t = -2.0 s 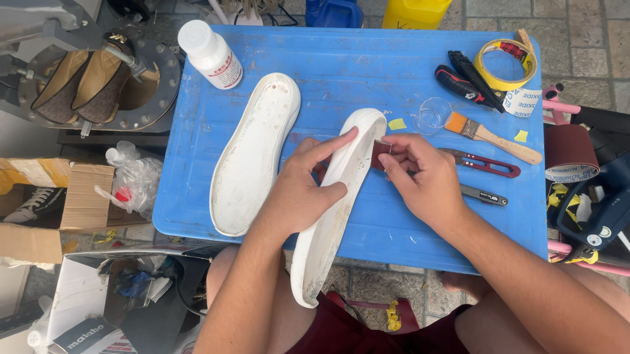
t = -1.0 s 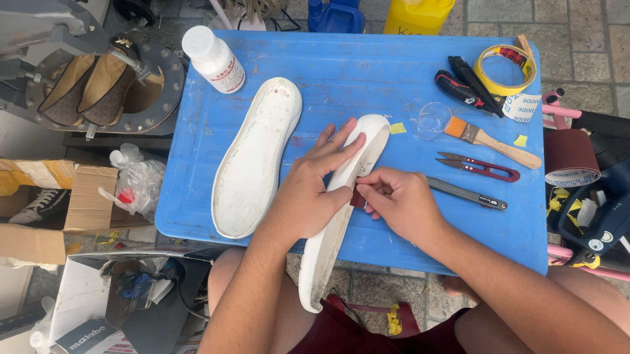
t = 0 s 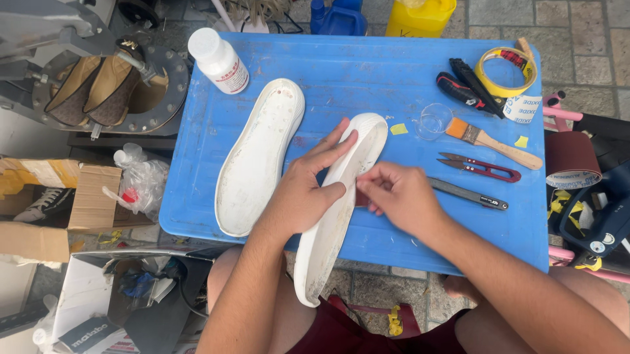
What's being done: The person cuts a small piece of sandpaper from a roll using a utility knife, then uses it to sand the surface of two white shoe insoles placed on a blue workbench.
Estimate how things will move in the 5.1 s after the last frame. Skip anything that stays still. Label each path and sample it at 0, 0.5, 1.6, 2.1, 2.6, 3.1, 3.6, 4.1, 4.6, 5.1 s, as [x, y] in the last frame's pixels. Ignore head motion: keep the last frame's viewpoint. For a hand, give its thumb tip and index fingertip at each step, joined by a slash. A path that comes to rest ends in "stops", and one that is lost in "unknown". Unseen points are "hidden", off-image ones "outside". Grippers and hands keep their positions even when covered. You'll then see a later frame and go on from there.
small dark red sandpaper piece: [362, 197] [380, 154] [369, 168] [364, 168] [372, 159] [377, 149] [362, 176] [376, 147] [369, 168] [370, 175]
right hand: [361, 182]/[360, 182] [382, 162]/[388, 135] [371, 185]/[361, 172] [368, 186]/[358, 175] [374, 187]/[362, 173] [373, 176]/[366, 162] [368, 196]/[355, 185] [378, 175]/[367, 163] [375, 191]/[362, 179] [375, 210]/[361, 198]

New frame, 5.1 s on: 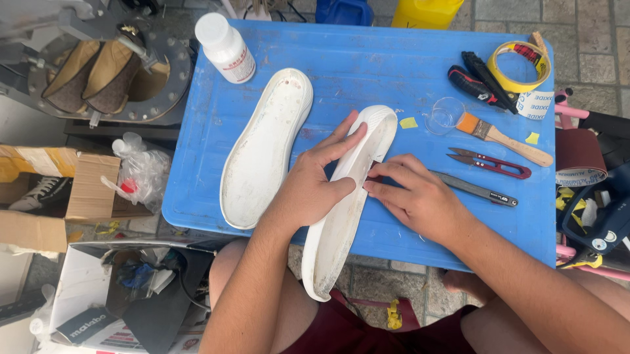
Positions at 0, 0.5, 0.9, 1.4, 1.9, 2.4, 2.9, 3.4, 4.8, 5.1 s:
small dark red sandpaper piece: [375, 169] [361, 198] [371, 182] [372, 180] [399, 161] [395, 143] [385, 156] [384, 156] [394, 153] [397, 153]
left hand: [348, 186]/[368, 127] [349, 185]/[370, 126] [353, 186]/[372, 128] [350, 184]/[370, 124] [357, 184]/[361, 111] [354, 187]/[378, 121] [354, 187]/[378, 122] [354, 186]/[378, 121] [342, 182]/[359, 119] [341, 176]/[353, 124]
right hand: [378, 205]/[365, 192] [369, 224]/[355, 212] [375, 216]/[362, 202] [378, 209]/[369, 194] [401, 159]/[405, 143] [389, 148]/[398, 129] [381, 159]/[389, 145] [380, 161]/[387, 147] [397, 165]/[393, 146] [405, 162]/[400, 143]

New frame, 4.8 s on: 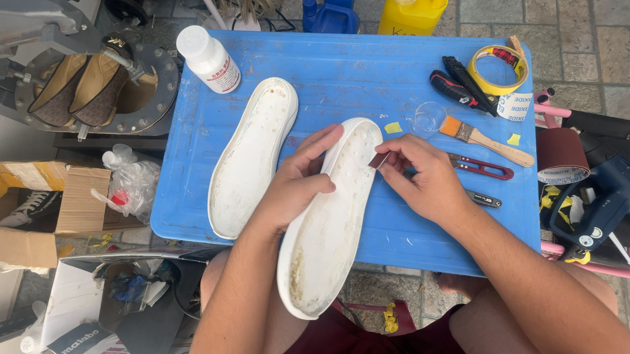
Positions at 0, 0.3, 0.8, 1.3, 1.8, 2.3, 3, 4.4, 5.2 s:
white shoe sole with dotted heel and yellow stain: [333, 216] [334, 211] [349, 185] [306, 146] [320, 168] [346, 167] [347, 169] [354, 141] [351, 142]
small dark red sandpaper piece: [380, 159] [382, 159] [386, 160] [392, 164] [392, 180] [383, 216] [360, 204] [329, 173] [314, 188]
left hand: [330, 189]/[344, 127] [328, 183]/[340, 132] [329, 167]/[331, 125] [284, 150]/[268, 128] [264, 146]/[254, 125] [325, 127]/[294, 74] [334, 149]/[319, 118] [318, 222]/[297, 175] [317, 234]/[302, 171]
right hand: [384, 171]/[379, 152] [390, 168]/[385, 150] [390, 167]/[390, 151] [389, 168]/[388, 162] [389, 188]/[385, 180] [377, 226]/[385, 216] [365, 212]/[358, 201] [333, 191]/[323, 176] [317, 208]/[308, 194]

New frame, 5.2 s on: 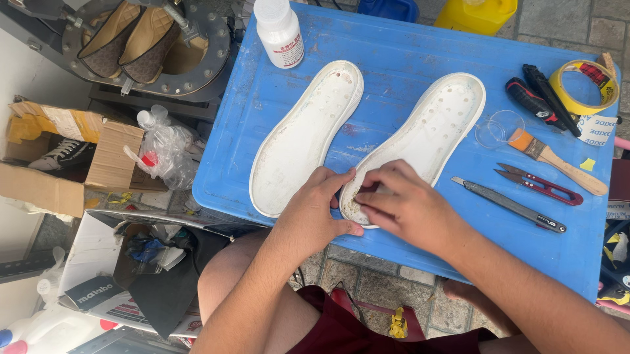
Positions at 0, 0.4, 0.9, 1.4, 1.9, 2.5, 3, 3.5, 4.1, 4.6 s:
small dark red sandpaper piece: [366, 189] [380, 172] [366, 189] [373, 182] [383, 177] [362, 197] [374, 189] [387, 179] [382, 176] [375, 172]
left hand: [363, 238]/[355, 169] [361, 238]/[353, 172] [359, 241]/[353, 175] [360, 241]/[352, 175] [361, 241]/[353, 176] [360, 241]/[352, 176] [360, 242]/[354, 177] [367, 229]/[355, 178] [347, 185]/[351, 170] [347, 184]/[351, 174]
right hand: [366, 210]/[359, 194] [375, 198]/[368, 183] [367, 211]/[361, 197] [375, 206]/[368, 192] [381, 199]/[375, 185] [364, 217]/[358, 205] [371, 204]/[369, 192] [384, 187]/[391, 165] [384, 185]/[380, 165] [378, 179]/[373, 158]

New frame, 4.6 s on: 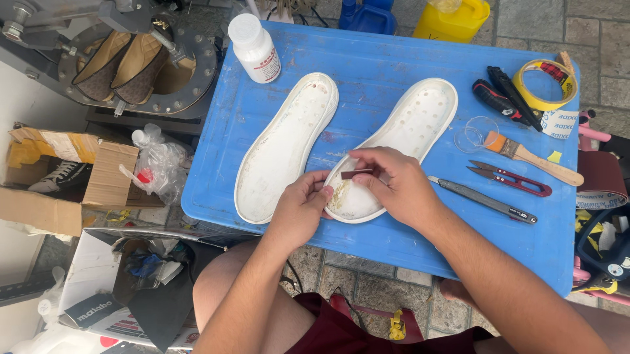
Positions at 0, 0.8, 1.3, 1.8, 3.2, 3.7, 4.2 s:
small dark red sandpaper piece: [354, 173] [345, 165] [339, 168] [335, 176] [337, 173] [347, 161] [342, 171]
left hand: [330, 186]/[334, 176] [317, 173]/[326, 167] [316, 171]/[324, 167] [320, 171]/[329, 167] [315, 172]/[322, 167] stops
right hand: [358, 179]/[351, 159] [347, 189]/[335, 176] [347, 192]/[332, 183] [346, 200]/[331, 193] [348, 192]/[334, 188] [347, 185]/[338, 179] [344, 193]/[336, 186]

